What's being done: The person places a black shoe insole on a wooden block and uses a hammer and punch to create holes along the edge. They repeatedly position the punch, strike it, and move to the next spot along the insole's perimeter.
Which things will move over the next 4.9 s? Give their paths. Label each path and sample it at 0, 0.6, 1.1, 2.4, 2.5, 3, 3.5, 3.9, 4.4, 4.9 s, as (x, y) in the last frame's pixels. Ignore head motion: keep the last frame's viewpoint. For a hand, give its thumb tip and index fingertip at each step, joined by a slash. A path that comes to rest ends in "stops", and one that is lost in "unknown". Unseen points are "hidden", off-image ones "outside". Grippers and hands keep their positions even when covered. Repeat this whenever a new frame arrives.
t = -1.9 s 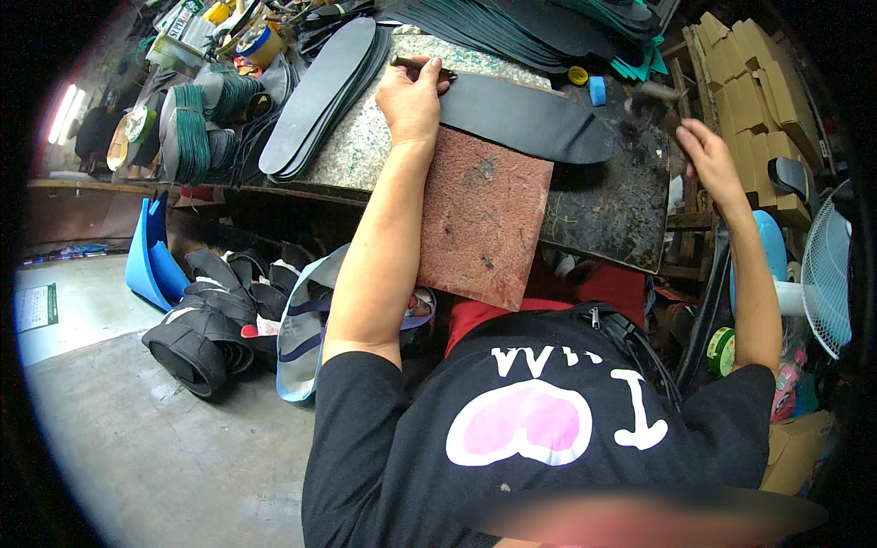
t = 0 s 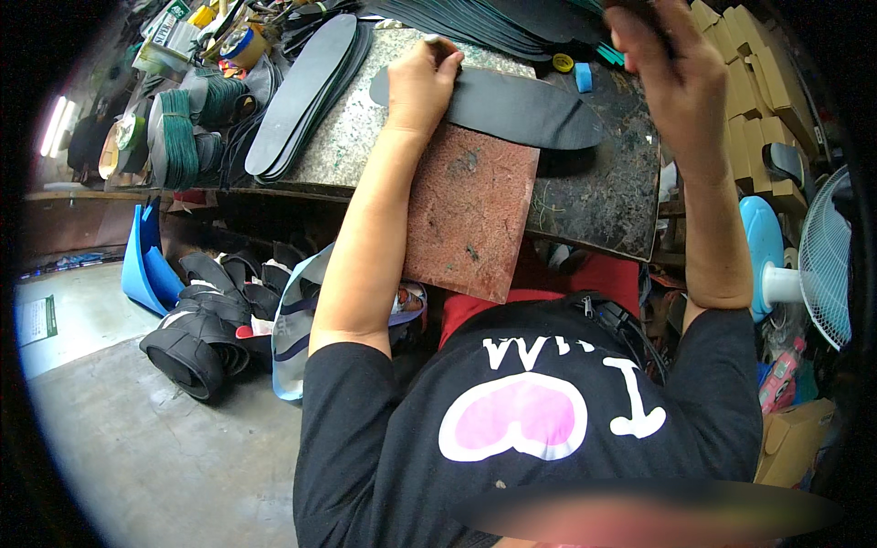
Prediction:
claw hammer: (639, 16) (551, 26) (553, 70) (545, 57) (542, 71) (542, 66) (519, 30) (527, 44) (544, 68) (543, 42)
metal hole punch: (436, 49) (441, 53) (443, 55) (452, 49) (408, 36) (403, 57) (430, 48) (421, 54) (422, 52) (462, 48)
left hand: (460, 53)/(452, 50) (462, 52)/(453, 52) (458, 45)/(456, 51) (466, 44)/(458, 45) (423, 29)/(423, 31) (418, 48)/(413, 53) (446, 51)/(433, 52) (442, 48)/(434, 49) (440, 45)/(439, 49) (473, 54)/(460, 51)
right hand: (594, 35)/outside (577, 64)/(575, 27) (569, 94)/(568, 63) (566, 89)/(566, 54) (557, 94)/(556, 61) (558, 89)/(558, 60) (535, 60)/(532, 27) (550, 63)/(546, 28) (561, 89)/(559, 59) (560, 74)/(557, 38)

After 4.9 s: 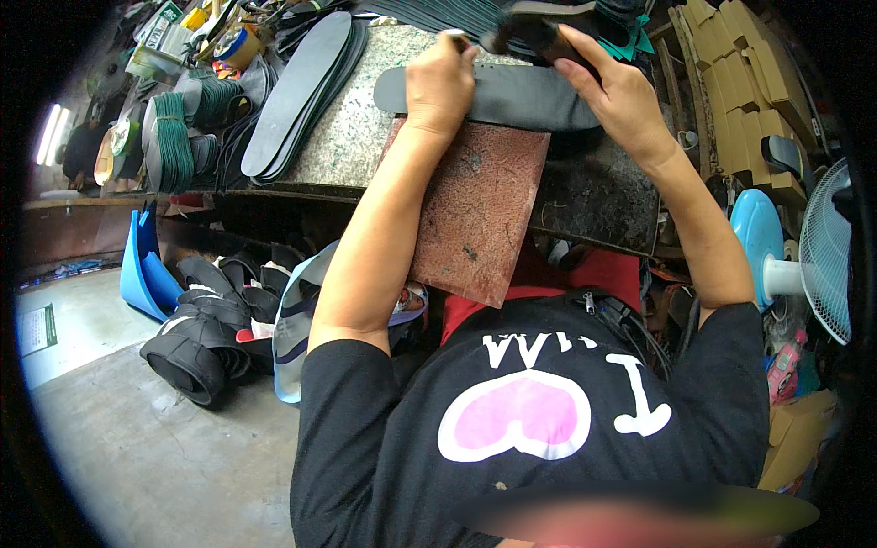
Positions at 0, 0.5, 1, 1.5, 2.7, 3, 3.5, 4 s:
claw hammer: (543, 37) (621, 18) (557, 69) (561, 49) (554, 66) (567, 11) (551, 73) (560, 44)
metal hole punch: (459, 44) (457, 43) (452, 48) (462, 43) (416, 51) (432, 51) (435, 51) (464, 44)
left hand: (470, 50)/(458, 47) (479, 49)/(465, 49) (472, 45)/(466, 45) (477, 45)/(469, 43) (433, 44)/(436, 47) (457, 51)/(448, 48) (453, 44)/(452, 47) (479, 51)/(469, 50)
right hand: (560, 69)/(556, 33) (606, 52)/(601, 3) (580, 88)/(578, 58) (579, 82)/(578, 50) (568, 89)/(569, 59) (595, 57)/(588, 12) (569, 98)/(569, 68) (570, 80)/(572, 46)

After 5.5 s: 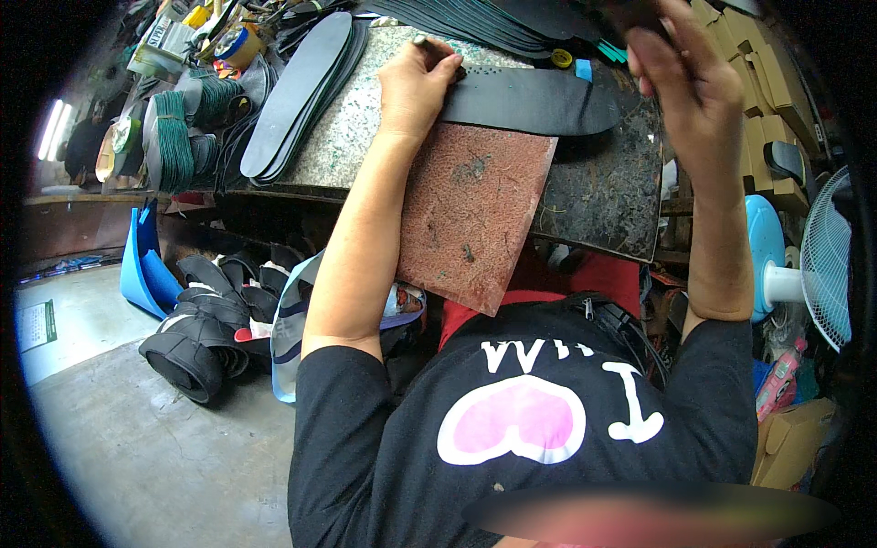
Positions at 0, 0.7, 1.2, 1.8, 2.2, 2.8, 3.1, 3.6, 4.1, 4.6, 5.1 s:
claw hammer: (637, 16) (584, 21) (631, 29) (588, 22) (550, 74) (648, 18) (552, 73) (552, 32) (550, 69) (618, 75) (627, 104)
metal hole punch: (434, 52) (443, 53) (475, 52) (458, 49) (421, 47) (455, 51) (432, 54) (485, 52) (439, 54) (445, 56) (447, 52)
left hand: (460, 56)/(449, 53) (464, 55)/(456, 56) (484, 60)/(471, 55) (483, 57)/(470, 53) (441, 36)/(442, 41) (476, 62)/(462, 55) (453, 47)/(452, 51) (493, 63)/(477, 55) (459, 52)/(453, 54) stops
right hand: (616, 50)/(611, 0) (612, 62)/(607, 15) (634, 66)/(632, 5) (603, 61)/(596, 16) (563, 97)/(565, 69) (603, 37)/outside (567, 98)/(569, 67) (594, 71)/(592, 26) (571, 89)/(570, 59) (625, 99)/(628, 68) (609, 127)/(574, 85)

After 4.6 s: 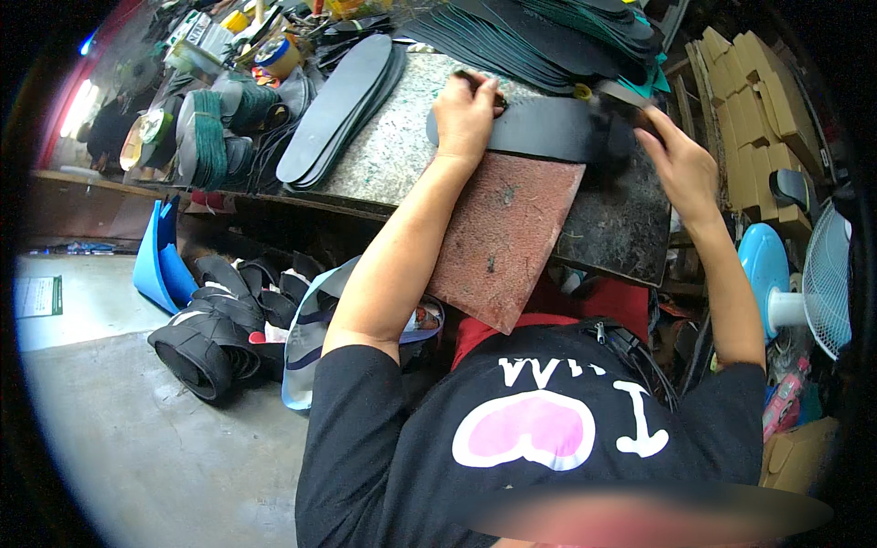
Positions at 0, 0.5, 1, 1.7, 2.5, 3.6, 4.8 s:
claw hammer: (633, 110) (641, 138) (646, 162) hidden hidden (645, 156) (530, 93)
metal hole punch: (477, 86) (479, 82) (436, 70) (389, 72) (339, 78) (383, 68) (425, 80)
black shoe insole: (532, 129) (536, 127) (525, 12) hidden hidden hidden hidden
black shoe insole: (333, 107) (333, 107) (333, 107) (330, 115) (469, 102) (490, 127) (490, 127)
left hand: (495, 82)/(489, 83) (495, 80)/(487, 81) (455, 62)/(448, 65) (467, 81)/(474, 70) (352, 62)/(353, 67) (402, 56)/(401, 58) (440, 72)/(435, 75)
right hand: (639, 132)/(642, 103) (624, 159)/(593, 119) (592, 49)/(568, 26) (374, 99)/(344, 97) (517, 141)/(500, 109) (650, 174)/(659, 144) (539, 109)/(542, 86)

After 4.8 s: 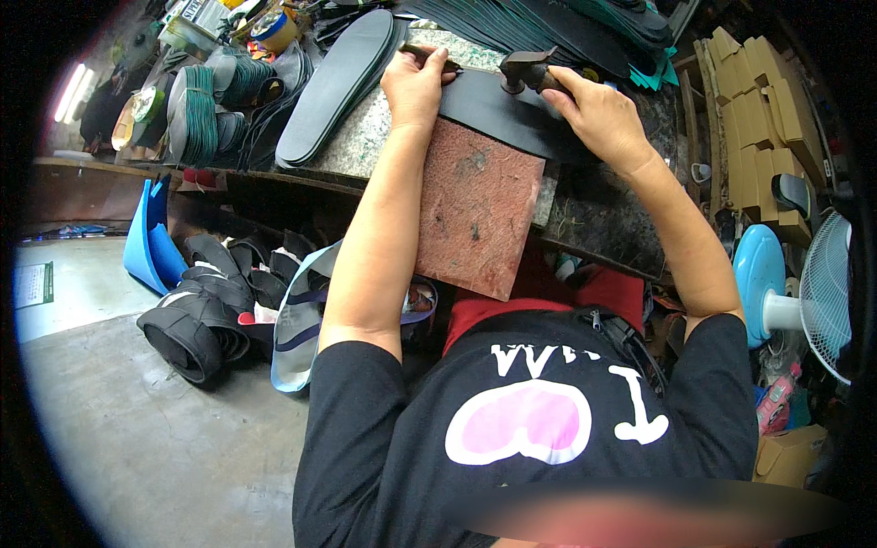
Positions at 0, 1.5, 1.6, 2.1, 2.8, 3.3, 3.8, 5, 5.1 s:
claw hammer: (539, 74) (557, 51) (564, 38) (559, 84) (570, 82) (577, 57) (566, 81) stops
metal hole punch: (428, 56) (455, 58) (456, 57) (458, 57) (461, 57) (498, 57) (396, 41) (429, 57) (414, 54)
black shoe insole: (493, 107) (509, 111) (510, 112) (507, 113) (509, 111) (514, 111) (500, 105) stops
left hand: (443, 49)/(438, 51) (474, 55)/(468, 55) (477, 57)/(469, 56) (472, 51)/(471, 56) (477, 49)/(477, 52) (509, 64)/(497, 58) (411, 27)/(407, 28) (443, 49)/(438, 50) (429, 44)/(423, 46)
right hand: (546, 91)/(551, 68) (572, 80)/(576, 55) (577, 72)/(580, 47) (567, 105)/(576, 83) (576, 101)/(582, 79) (579, 84)/(585, 58) (573, 100)/(581, 85) stops

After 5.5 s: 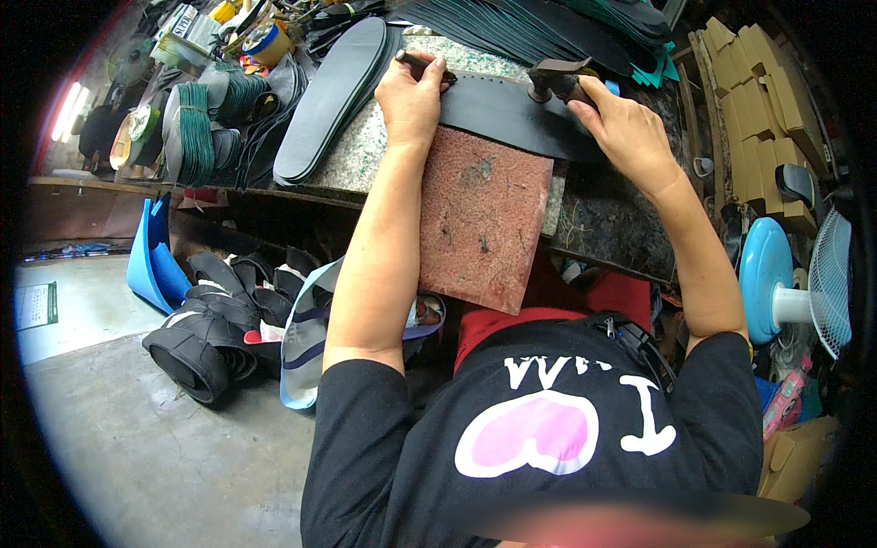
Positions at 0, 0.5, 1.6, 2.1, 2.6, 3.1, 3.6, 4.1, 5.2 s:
claw hammer: (567, 84) (641, 13) (568, 67) (573, 81) (554, 34) (568, 48) (577, 83) (572, 50) (561, 54)
metal hole punch: (423, 66) (444, 57) (440, 63) (436, 60) (493, 56) (461, 60) (459, 62) (510, 66) (450, 56)
black shoe insole: (502, 112) (510, 114) stops
left hand: (441, 58)/(434, 59) (461, 62)/(450, 60) (457, 58)/(452, 60) (449, 51)/(450, 54) (502, 68)/(488, 64) (482, 61)/(475, 59) (476, 54)/(477, 56) (517, 73)/(502, 67) (469, 58)/(457, 57)
right hand: (577, 103)/(585, 89) (605, 7)/outside (579, 85)/(581, 61) (578, 97)/(584, 79) (575, 65)/(582, 36) (585, 78)/(585, 46) (584, 103)/(592, 85) (582, 79)/(587, 55) (569, 72)/(576, 56)

